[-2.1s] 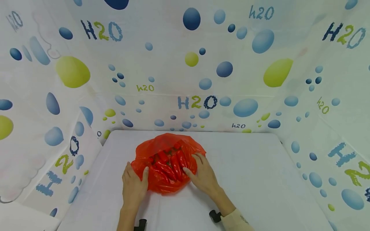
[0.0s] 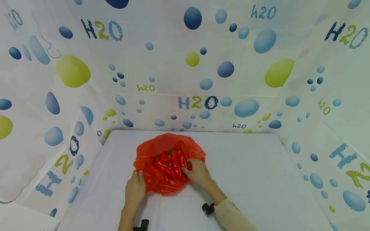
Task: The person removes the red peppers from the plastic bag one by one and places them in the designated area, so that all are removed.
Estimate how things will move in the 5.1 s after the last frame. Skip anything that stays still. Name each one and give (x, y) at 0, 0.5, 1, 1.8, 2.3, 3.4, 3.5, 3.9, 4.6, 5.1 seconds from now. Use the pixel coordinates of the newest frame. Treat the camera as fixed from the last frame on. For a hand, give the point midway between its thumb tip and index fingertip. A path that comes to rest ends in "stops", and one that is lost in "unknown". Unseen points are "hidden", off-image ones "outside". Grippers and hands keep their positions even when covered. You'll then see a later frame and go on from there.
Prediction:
red chili pepper: (182, 160) (183, 159) (183, 160) (186, 160) (189, 160) (198, 157) (199, 157) (201, 156) (208, 154) (214, 154)
right hand: (180, 166) (180, 166) (181, 166) (184, 166) (187, 167) (195, 164) (196, 163) (198, 163) (205, 161) (211, 159)

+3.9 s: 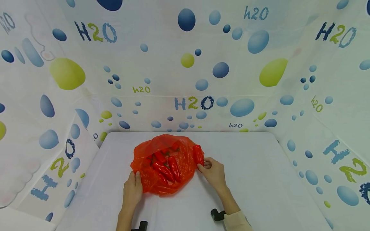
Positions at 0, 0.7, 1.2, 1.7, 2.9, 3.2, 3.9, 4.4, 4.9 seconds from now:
red chili pepper: (198, 156) (205, 154) (211, 153) (215, 154) stops
right hand: (195, 163) (202, 161) (208, 159) (212, 159) (214, 158) (215, 157) (215, 153) (203, 154) (190, 160)

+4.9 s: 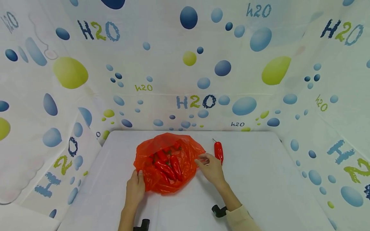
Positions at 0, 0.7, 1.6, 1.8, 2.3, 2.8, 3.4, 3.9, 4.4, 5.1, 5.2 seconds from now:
red chili pepper: (176, 166) (176, 166) (176, 166) (176, 165) (176, 165) (175, 165) (176, 164) (176, 163) (178, 161) (181, 160) (182, 160)
right hand: (192, 159) (182, 163) (174, 169) (174, 168) (173, 170) (173, 171) (174, 172) (174, 170) (176, 169) (179, 167) (179, 166)

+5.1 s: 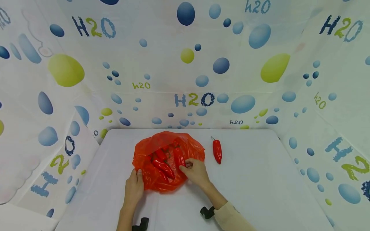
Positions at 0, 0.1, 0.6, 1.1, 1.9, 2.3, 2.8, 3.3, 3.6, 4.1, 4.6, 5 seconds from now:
red chili pepper: (179, 158) (180, 158) (183, 157) (189, 155) (201, 152) (207, 151) (210, 154) (214, 153) (215, 154) (217, 153) stops
right hand: (177, 165) (177, 165) (180, 164) (187, 162) (198, 158) (203, 158) (207, 159) (211, 159) (212, 160) (214, 159) stops

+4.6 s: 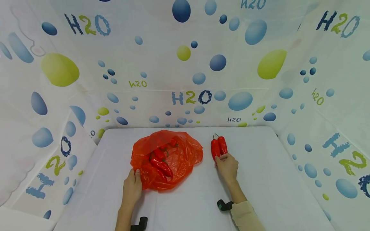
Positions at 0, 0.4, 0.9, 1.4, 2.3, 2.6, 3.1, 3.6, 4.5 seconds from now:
right hand: (214, 158) (214, 157) (212, 155) (204, 152) (182, 159) (176, 162) (169, 167) (165, 169) (163, 171)

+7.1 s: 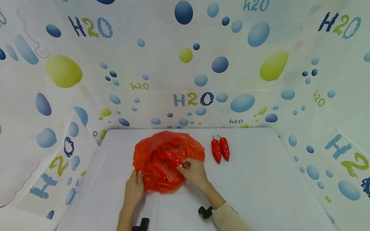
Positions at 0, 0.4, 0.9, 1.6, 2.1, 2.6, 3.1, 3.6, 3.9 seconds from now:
red chili pepper: (173, 158) (176, 156) (182, 153) (190, 150) (197, 148) (204, 147) (207, 148) (211, 148) (212, 150)
right hand: (175, 167) (178, 165) (183, 161) (190, 157) (196, 156) (202, 155) (206, 156) (210, 156) (211, 157)

